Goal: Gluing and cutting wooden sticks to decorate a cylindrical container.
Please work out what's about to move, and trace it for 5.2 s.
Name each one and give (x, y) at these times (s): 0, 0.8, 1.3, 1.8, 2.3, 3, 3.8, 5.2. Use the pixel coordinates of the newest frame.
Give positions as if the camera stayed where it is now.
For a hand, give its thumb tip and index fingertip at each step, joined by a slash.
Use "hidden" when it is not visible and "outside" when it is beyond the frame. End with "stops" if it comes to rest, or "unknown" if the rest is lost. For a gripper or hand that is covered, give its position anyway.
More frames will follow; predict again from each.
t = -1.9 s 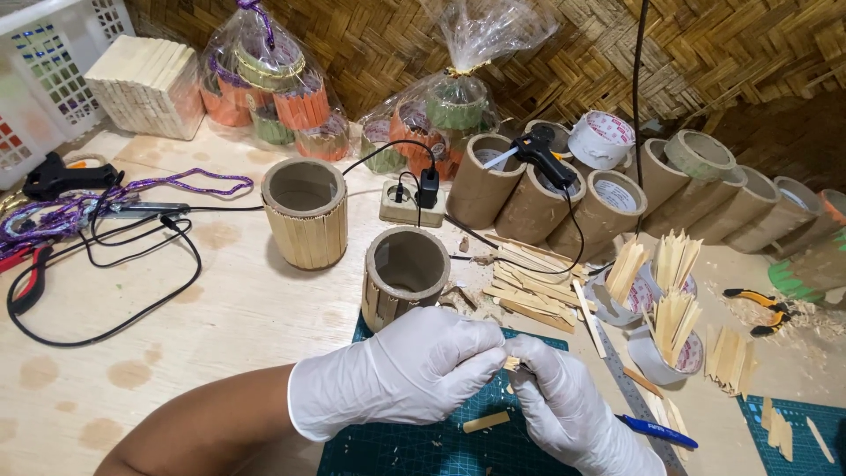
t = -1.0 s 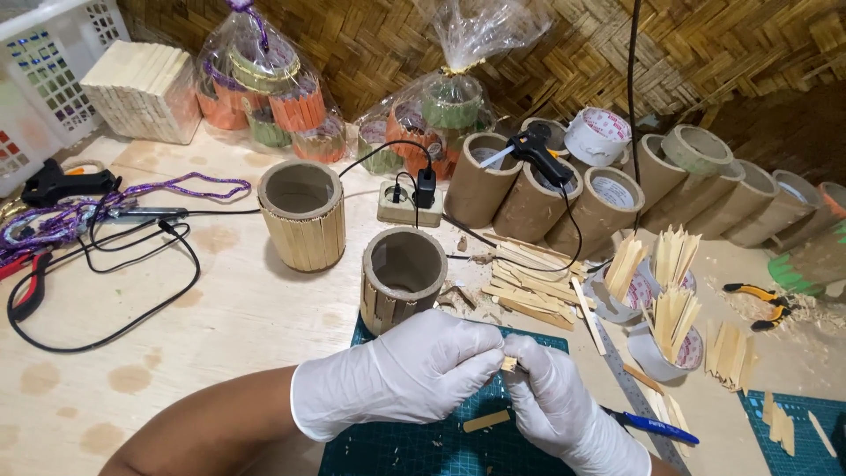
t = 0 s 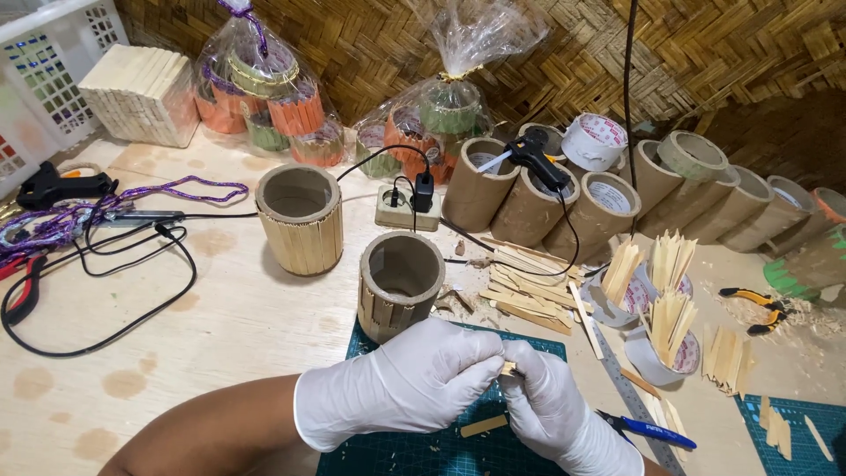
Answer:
short wooden stick with notched end: (508, 368) (506, 367) (509, 384) (502, 386) (503, 388) (502, 386) (499, 390) (501, 369)
left hand: (502, 364)/(496, 373) (499, 363)/(508, 376) (505, 376)/(481, 399) (496, 378)/(471, 389) (493, 380)/(474, 390) (496, 380)/(474, 389) (494, 383)/(481, 394) (492, 372)/(471, 370)
right hand: (504, 373)/(485, 357) (502, 373)/(486, 357) (515, 387)/(486, 384) (506, 386)/(496, 387) (501, 390)/(492, 382) (499, 390)/(489, 380) (495, 394)/(486, 380) (525, 375)/(498, 372)

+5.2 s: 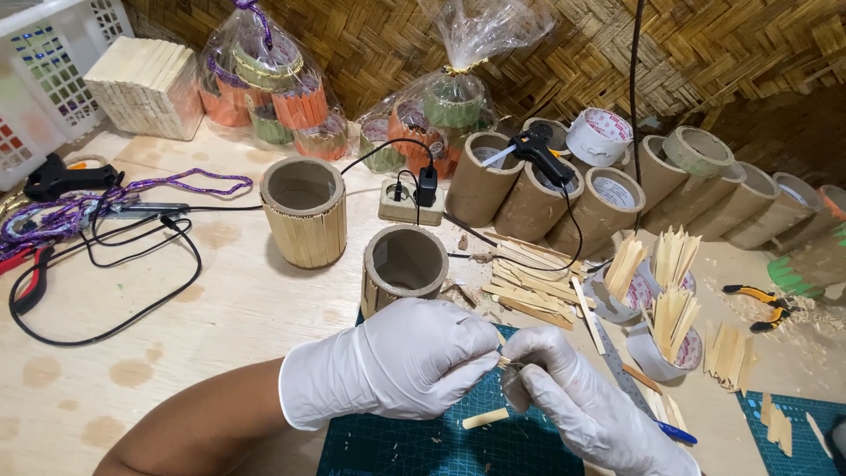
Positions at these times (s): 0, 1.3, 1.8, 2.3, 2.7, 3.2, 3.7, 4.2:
short wooden stick with notched end: (502, 361) (505, 366) (509, 365) (511, 366) (514, 372) (515, 328) (476, 333) (456, 360)
pale yellow utility knife: (513, 374) (518, 375) (543, 399) (551, 385) (538, 387) (541, 371) (527, 390) (517, 382)
blue-handled flush cutters: (671, 431) (671, 431) (671, 431) (671, 431) (671, 431) (671, 431) (671, 431) (615, 425)
left hand: (494, 364)/(472, 362) (495, 370)/(481, 364) (499, 361)/(485, 360) (502, 360)/(490, 362) (504, 367)/(498, 368) (491, 331)/(484, 324) (479, 345)/(479, 376) (456, 373)/(466, 395)
right hand: (526, 368)/(499, 365) (528, 372)/(495, 363) (531, 365)/(502, 364) (515, 356)/(508, 355) (503, 355)/(506, 363) (529, 325)/(520, 329) (503, 406)/(483, 356) (627, 460)/(626, 402)

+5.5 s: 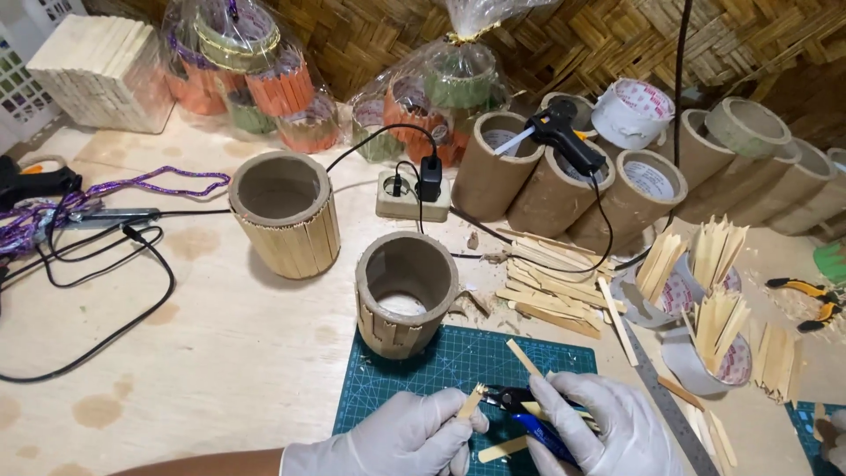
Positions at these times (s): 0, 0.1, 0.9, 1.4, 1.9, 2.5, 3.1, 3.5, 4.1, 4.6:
short wooden stick with notched end: (469, 403) (470, 403) (467, 400) (468, 398) (470, 402) (469, 402) (468, 400) (470, 404) (528, 416) (473, 405)
blue-handled flush cutters: (531, 419) (531, 417) (503, 427) (515, 441) (530, 439) (537, 457) (554, 461) (545, 459) (539, 428) (497, 396)
left hand: (472, 421)/(485, 430) (472, 424)/(487, 429) (471, 421)/(488, 421) (472, 420)/(488, 423) (473, 425)/(491, 430) (475, 424)/(491, 427) (472, 421)/(488, 424) (475, 426)/(489, 429) (526, 442)/(545, 438) (479, 430)/(497, 424)
right hand: (528, 433)/(536, 371) (535, 428)/(538, 372) (530, 427)/(534, 382) (533, 424)/(530, 376) (532, 428)/(528, 376) (525, 433)/(529, 375) (513, 449)/(536, 378) (514, 437)/(533, 377) (574, 437)/(587, 388) (516, 421)/(526, 371)

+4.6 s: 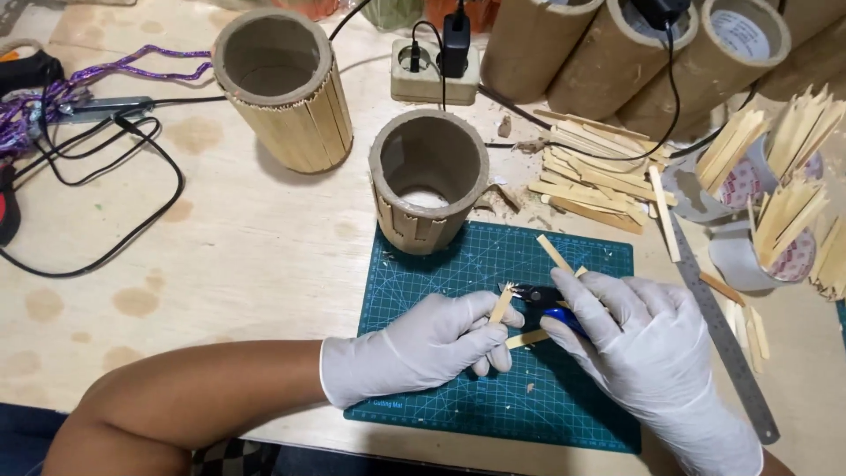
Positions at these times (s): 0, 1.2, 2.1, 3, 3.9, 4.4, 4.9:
blue-handled flush cutters: (554, 309) (554, 305) (559, 305) (550, 304) (551, 301) (652, 274) (646, 269)
left hand: (505, 331)/(524, 324) (498, 325)/(525, 299) (497, 330)/(517, 316) (488, 333)/(516, 286) (494, 326)/(527, 284) (464, 314)/(486, 274) (478, 346)/(519, 314)
right hand: (544, 322)/(560, 272) (536, 318)/(558, 263) (542, 319)/(555, 270) (541, 317)/(555, 268) (542, 317)/(546, 280) (634, 279)/(671, 257) (556, 303)/(553, 277)

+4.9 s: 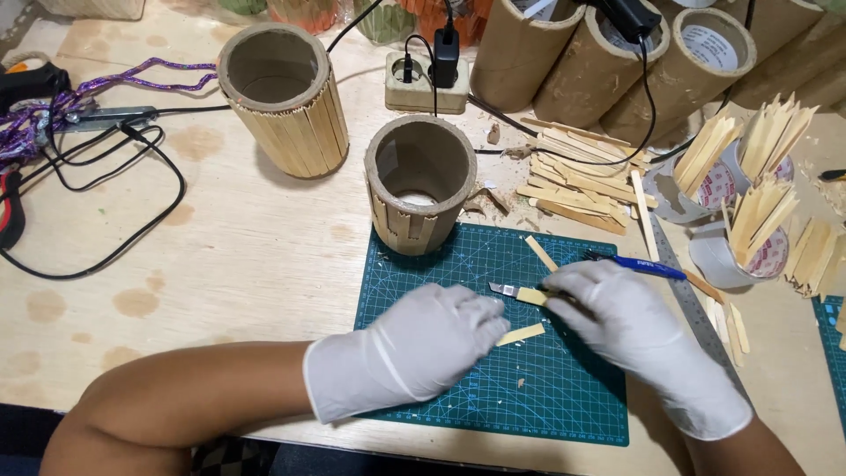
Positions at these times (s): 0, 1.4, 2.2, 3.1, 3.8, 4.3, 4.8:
pale yellow utility knife: (542, 299) (568, 329) (544, 344) (534, 343) (530, 347) (529, 353) (534, 362)
left hand: (472, 348)/(511, 317) (495, 334)/(508, 341) (491, 338)/(498, 346) (494, 325)/(498, 346) (497, 328)/(489, 352) (497, 337)/(496, 356) (503, 343)/(497, 370)
right hand: (547, 307)/(543, 282) (526, 341)/(510, 333) (548, 359)/(503, 322) (541, 350)/(498, 344) (536, 354)/(506, 347) (540, 360)/(505, 361) (542, 359)/(499, 366)

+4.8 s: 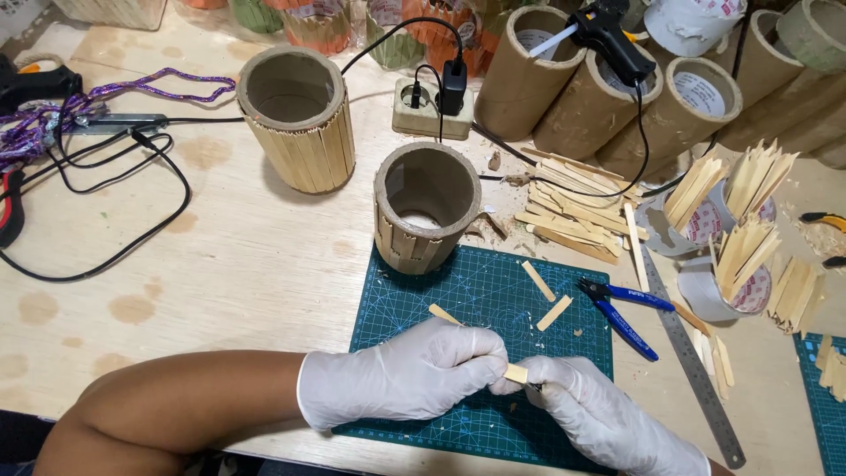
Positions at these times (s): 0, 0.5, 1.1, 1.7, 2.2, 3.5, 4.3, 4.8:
short flat wooden stick: (514, 373) (516, 373) (526, 379) (533, 381) (532, 386) (534, 389) stops
pale yellow utility knife: (537, 386) (536, 388) (551, 388) hidden hidden (557, 398) (550, 401) (548, 404)
left hand: (503, 366)/(496, 393) (504, 365)/(496, 397) (514, 374)/(511, 405) (520, 376)/(507, 407) (519, 383)/(507, 411) (525, 384)/(510, 410) (524, 385)/(500, 409) (524, 386)/(499, 412)
right hand: (541, 383)/(497, 388) (544, 384)/(496, 388) (557, 398)/(519, 365) (537, 391)/(508, 390) (531, 395)/(505, 397) (547, 398)/(511, 401) (541, 402)/(504, 404) (540, 401)/(503, 402)

